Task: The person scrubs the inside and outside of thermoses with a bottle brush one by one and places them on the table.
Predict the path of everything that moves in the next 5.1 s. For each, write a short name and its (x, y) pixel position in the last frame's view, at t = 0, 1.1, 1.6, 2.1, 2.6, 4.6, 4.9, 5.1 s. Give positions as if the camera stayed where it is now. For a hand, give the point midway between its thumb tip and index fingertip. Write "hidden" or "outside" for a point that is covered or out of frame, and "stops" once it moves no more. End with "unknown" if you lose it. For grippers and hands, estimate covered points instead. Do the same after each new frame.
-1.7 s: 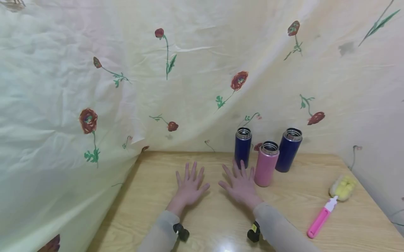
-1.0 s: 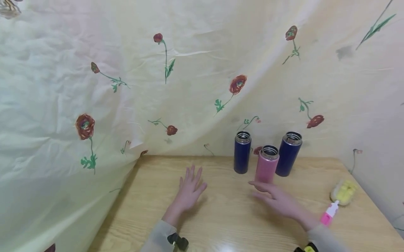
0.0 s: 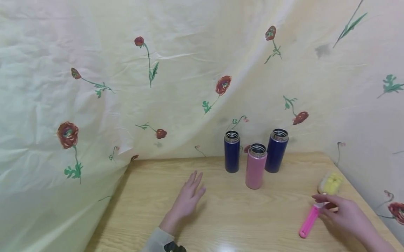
pink bottle brush with yellow sponge head: (319, 204) (320, 203) (317, 199) (317, 192) (322, 185) (304, 123) (301, 121) (298, 120)
right hand: (323, 206) (324, 210) (321, 213) (328, 201) (341, 196) (355, 121) unknown

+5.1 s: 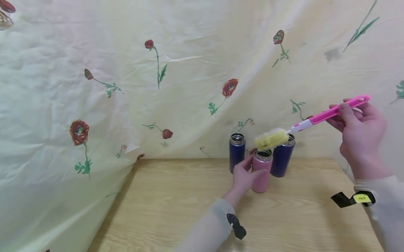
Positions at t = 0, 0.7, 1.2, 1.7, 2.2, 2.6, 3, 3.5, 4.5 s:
pink bottle brush with yellow sponge head: (305, 125) (298, 125) (292, 124) (280, 127) (276, 134) (276, 135) (271, 141) (266, 156) (235, 174)
pink thermos: (261, 172) (261, 173) (261, 172) (260, 172) (261, 173) (260, 173) (260, 172) (261, 172) (223, 179)
left hand: (267, 161) (267, 163) (266, 163) (266, 162) (266, 163) (265, 163) (265, 163) (266, 162) (234, 179)
right hand: (349, 102) (329, 101) (317, 102) (296, 104) (294, 112) (293, 114) (284, 123) (276, 140) (256, 167)

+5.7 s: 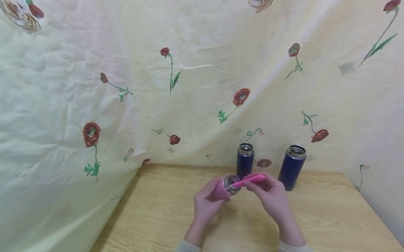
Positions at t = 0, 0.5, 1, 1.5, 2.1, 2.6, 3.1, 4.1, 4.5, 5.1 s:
pink bottle brush with yellow sponge head: (234, 186) (237, 187) (238, 188) (241, 184) (246, 183) (253, 183) (254, 183) (232, 188) (230, 186) (235, 186)
pink thermos: (222, 188) (225, 193) (224, 193) (218, 189) (215, 189) (212, 187) (214, 189) (219, 192) (216, 188) (216, 189)
right hand: (253, 181) (258, 179) (263, 180) (271, 180) (279, 177) (290, 175) (290, 175) (253, 182) (254, 181) (264, 181)

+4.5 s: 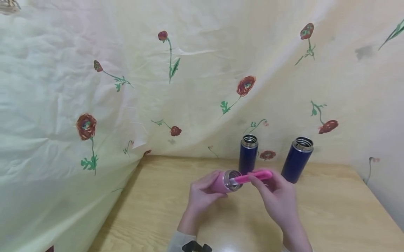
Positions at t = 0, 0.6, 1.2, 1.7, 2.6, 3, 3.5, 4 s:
pink bottle brush with yellow sponge head: (233, 181) (238, 181) (247, 179) (252, 178) (257, 178) (265, 178) (282, 169) (272, 171)
pink thermos: (218, 183) (218, 183) (216, 183) (212, 181) (210, 181) (208, 181) (203, 177) (205, 179)
left hand: (230, 184) (229, 185) (228, 184) (224, 184) (223, 183) (221, 183) (213, 179) (217, 181)
right hand: (258, 176) (269, 176) (281, 173) (291, 170) (301, 171) (314, 172) (342, 169) (327, 169)

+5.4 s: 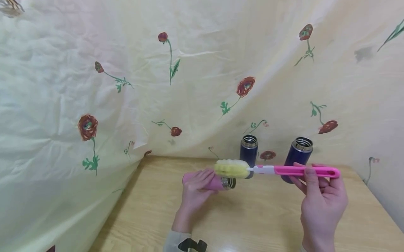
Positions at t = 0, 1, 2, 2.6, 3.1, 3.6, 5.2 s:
pink bottle brush with yellow sponge head: (266, 170) (272, 168) (273, 169) (270, 174) (267, 177) (266, 179) (289, 165)
pink thermos: (209, 181) (208, 179) (206, 177) (203, 176) (202, 175) (203, 177) (212, 187)
left hand: (222, 182) (220, 181) (219, 179) (217, 177) (215, 176) (217, 176) (216, 172)
right hand: (316, 167) (322, 166) (323, 167) (314, 167) (311, 167) (309, 170) (332, 169)

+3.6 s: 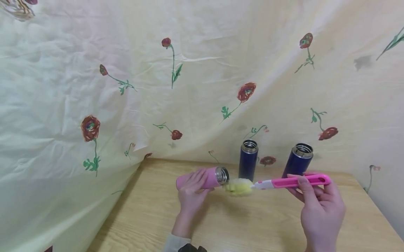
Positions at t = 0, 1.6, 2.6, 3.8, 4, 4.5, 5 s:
pink bottle brush with yellow sponge head: (266, 184) (288, 170) (268, 172) (270, 173) (268, 172) stops
pink thermos: (203, 180) (212, 191) (217, 195) stops
right hand: (308, 175) (331, 175) (305, 174) (309, 175) (307, 174) (302, 174) (302, 174)

